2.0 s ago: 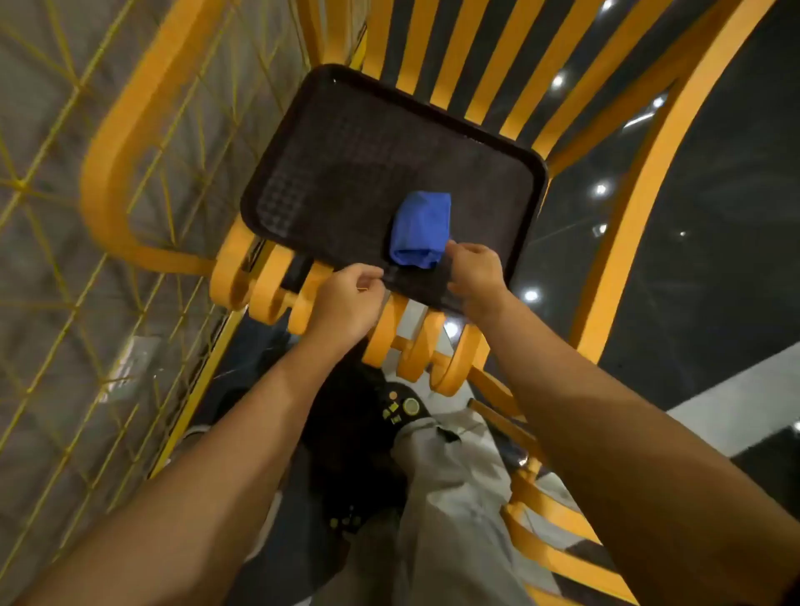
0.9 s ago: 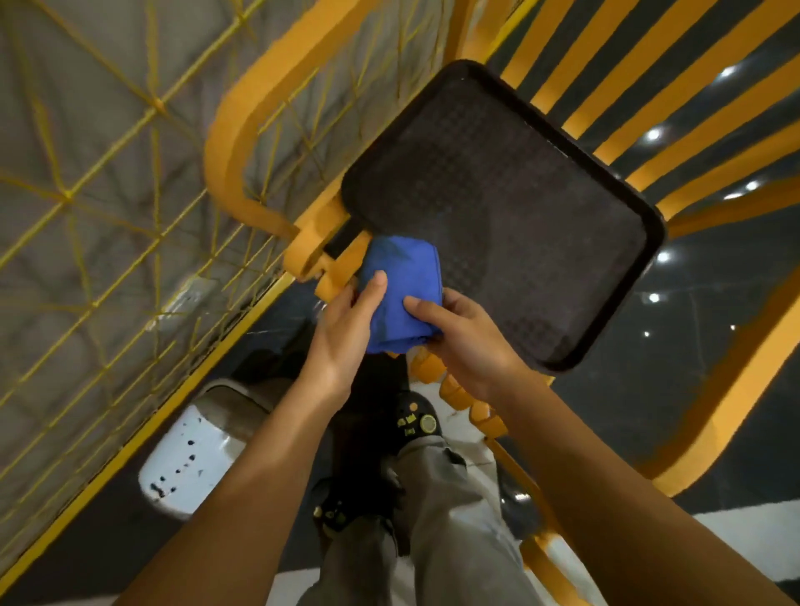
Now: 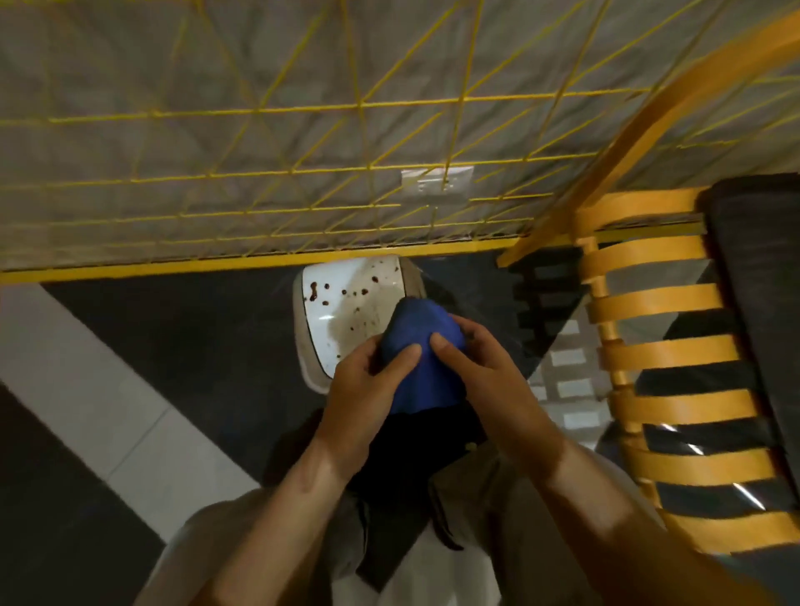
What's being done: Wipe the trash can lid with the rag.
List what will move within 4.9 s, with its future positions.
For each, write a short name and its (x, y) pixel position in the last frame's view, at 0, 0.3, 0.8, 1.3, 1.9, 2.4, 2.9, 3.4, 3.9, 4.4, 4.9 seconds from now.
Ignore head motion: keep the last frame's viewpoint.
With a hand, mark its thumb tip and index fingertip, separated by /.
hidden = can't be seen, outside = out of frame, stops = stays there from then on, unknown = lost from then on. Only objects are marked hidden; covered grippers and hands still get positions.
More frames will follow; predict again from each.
blue rag: (422, 354) (416, 417) (389, 547) (350, 492) (283, 325) (314, 283) (311, 284) (317, 286) (307, 276) (319, 275) (339, 278)
left hand: (419, 344)/(420, 334) (401, 413)/(394, 390) (353, 550)/(393, 550) (319, 532)/(351, 471) (285, 317)/(247, 287) (322, 307)/(315, 271) (316, 305)/(308, 273) (319, 309)/(315, 279) (317, 291)/(305, 263) (330, 288)/(319, 260) (348, 297)/(340, 266)
right hand: (431, 333)/(434, 315) (435, 393)/(444, 367) (361, 579)/(369, 510) (357, 482)/(356, 455) (368, 329)/(382, 281) (387, 326)/(390, 269) stops

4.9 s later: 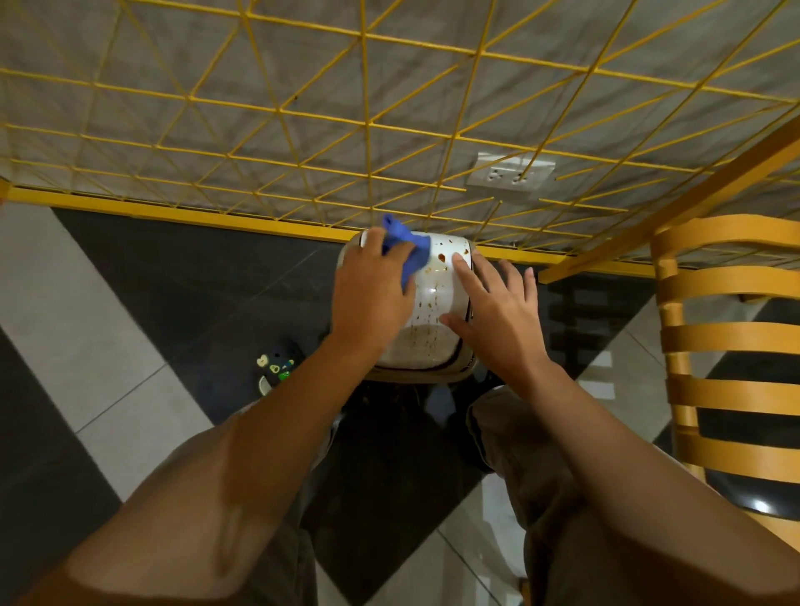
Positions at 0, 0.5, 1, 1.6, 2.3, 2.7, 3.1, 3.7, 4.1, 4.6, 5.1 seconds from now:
blue rag: (402, 249) (401, 274) (463, 281) (443, 261) (436, 261) (422, 251) (422, 265) (430, 283) (434, 297) (438, 312) (437, 326)
left hand: (411, 271)/(407, 235) (413, 280)/(381, 229) (463, 323)/(433, 242) (392, 300)/(373, 235) stops
right hand: (446, 317)/(459, 255) (453, 282)/(470, 235) (447, 261)/(439, 261) (441, 254)/(447, 223) (445, 254)/(445, 229) (435, 234)/(442, 232) (435, 260)/(439, 224) (444, 291)/(435, 242) (450, 312)/(434, 268) (450, 334)/(431, 289) (448, 346)/(427, 302)

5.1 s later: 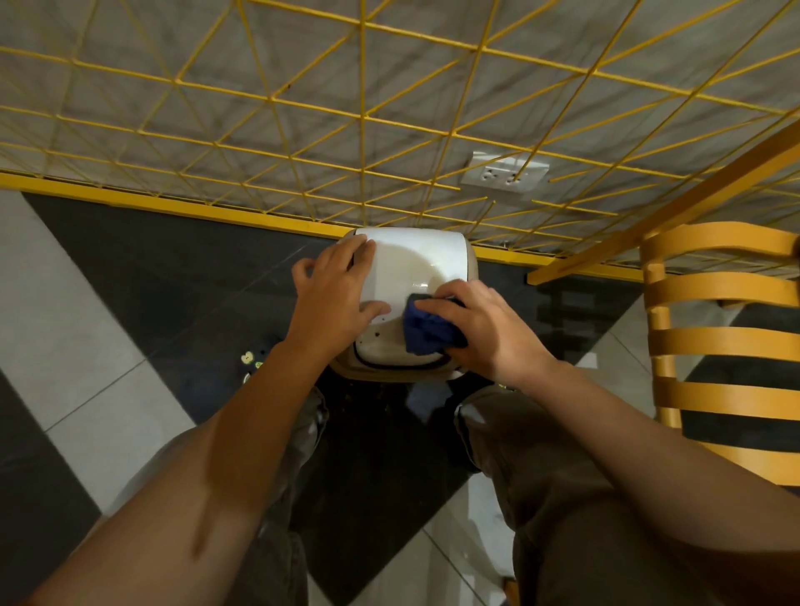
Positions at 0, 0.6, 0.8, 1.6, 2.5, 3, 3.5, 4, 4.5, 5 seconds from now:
blue rag: (430, 325) (416, 296) (374, 286) (329, 284) (351, 313) (394, 352) (394, 357) (420, 345) (423, 327) (408, 319)
left hand: (387, 301)/(369, 236) (374, 245)/(360, 235) (402, 265)/(385, 256) (339, 284)/(318, 268) (361, 325)/(344, 307) (396, 379)/(386, 351) (392, 379)/(387, 349) (408, 376)/(413, 344) (410, 357)/(414, 324) (415, 305)/(403, 292)
right hand: (441, 346)/(421, 301) (415, 284)/(416, 264) (432, 240)/(381, 258) (386, 299)/(377, 242) (393, 293)/(375, 238) (403, 292)/(377, 238) (407, 284)/(389, 230) (446, 287)/(442, 231) (446, 286)/(441, 230) (450, 272)/(462, 228)

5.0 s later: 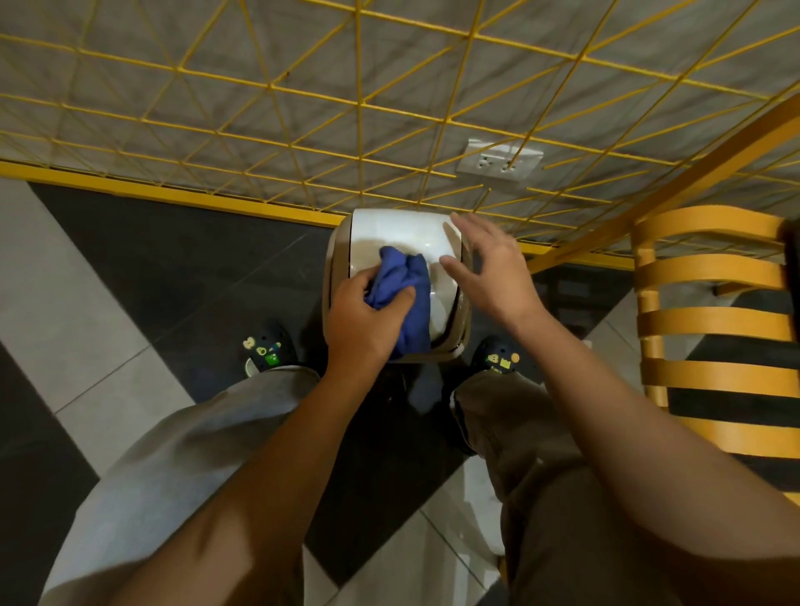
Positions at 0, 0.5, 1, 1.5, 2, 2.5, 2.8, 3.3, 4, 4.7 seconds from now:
blue rag: (401, 297) (455, 293) (487, 218) (458, 274) (456, 235) (446, 313) (418, 350) (388, 365) (419, 348) (435, 322)
left hand: (408, 284)/(397, 272) (432, 304)/(447, 282) (413, 298)/(417, 218) (413, 300)/(417, 218) (412, 300)/(418, 219) (412, 297)/(420, 218) (409, 293)/(420, 218) stops
right hand: (442, 253)/(455, 211) (430, 291)/(411, 301) (483, 234)/(489, 202) (474, 302)/(469, 257) (475, 250)/(463, 216) (454, 351)/(457, 303) (416, 401)/(426, 352) (390, 413)/(396, 368) (423, 367)/(435, 338) (438, 324)/(449, 316)

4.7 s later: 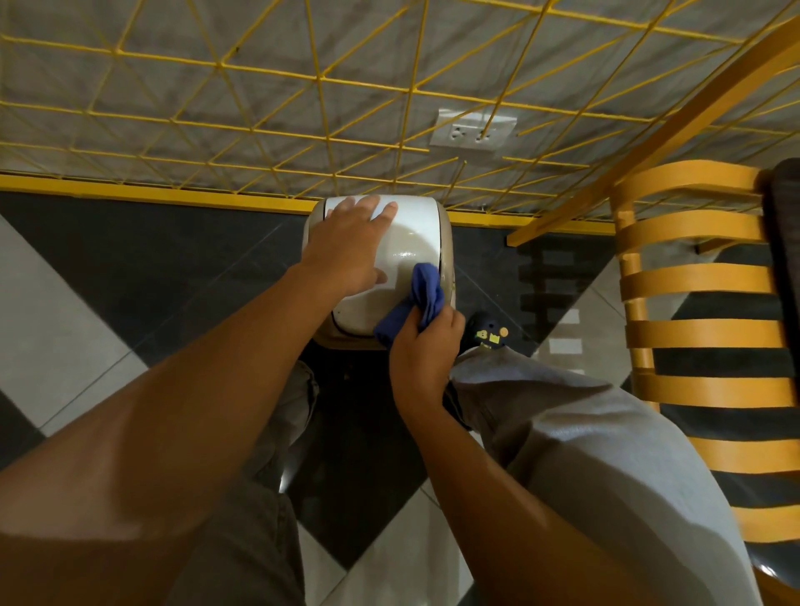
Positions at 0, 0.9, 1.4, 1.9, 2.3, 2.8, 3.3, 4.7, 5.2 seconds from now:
blue rag: (416, 302) (401, 326) (347, 347) (355, 347) (409, 313) (329, 252) (325, 318) (384, 336) (388, 340)
left hand: (388, 273)/(392, 196) (387, 273)/(393, 195) (381, 261)/(394, 194) (383, 260)/(394, 194) (379, 246)/(387, 187) (340, 260)/(307, 220) (337, 329)/(315, 308) (384, 338)/(376, 330) (394, 337)/(393, 343)
right hand: (420, 304)/(431, 295) (393, 333)/(407, 314) (370, 361)/(353, 323) (376, 361)/(363, 337) (401, 305)/(397, 290) (372, 211)/(331, 237) (397, 273)/(391, 197) (395, 268)/(442, 214) (394, 270)/(440, 213)

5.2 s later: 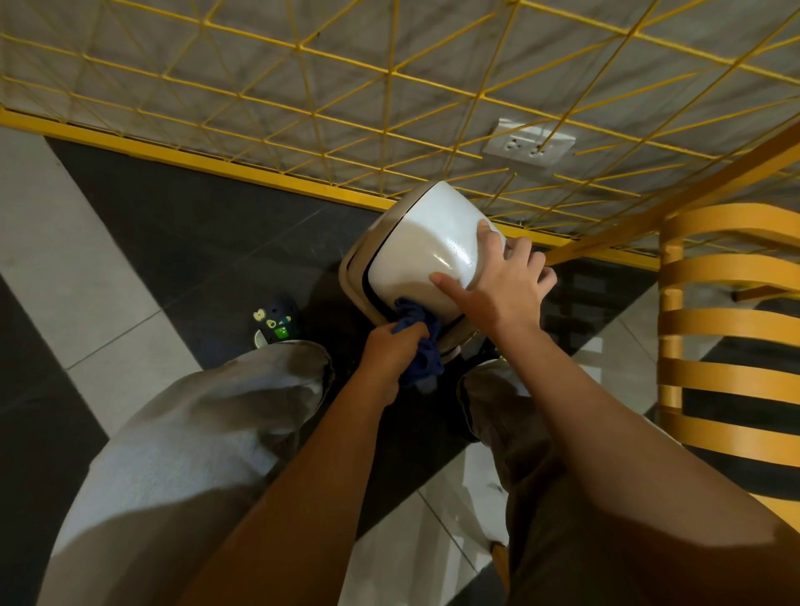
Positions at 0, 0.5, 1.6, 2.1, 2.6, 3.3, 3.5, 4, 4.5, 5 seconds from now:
blue rag: (419, 337) (420, 337) (341, 284) (404, 342) (421, 353) (448, 297) (477, 296) (512, 284) (497, 259) (484, 300)
left hand: (424, 335)/(423, 341) (425, 329)/(429, 336) (355, 300)/(317, 273) (407, 358)/(390, 318) (423, 366)/(413, 342) (453, 296)/(424, 253) (477, 332)/(484, 284) (474, 303)/(504, 219) (470, 301)/(504, 219) (465, 301)/(502, 220)
right hand: (436, 269)/(489, 220) (436, 272)/(489, 220) (435, 272)/(490, 220) (435, 275)/(492, 220) (428, 272)/(474, 208) (498, 246)/(483, 256) (463, 284)/(462, 275) (529, 267)/(535, 256) (504, 248)/(502, 234) (492, 294)/(490, 281)

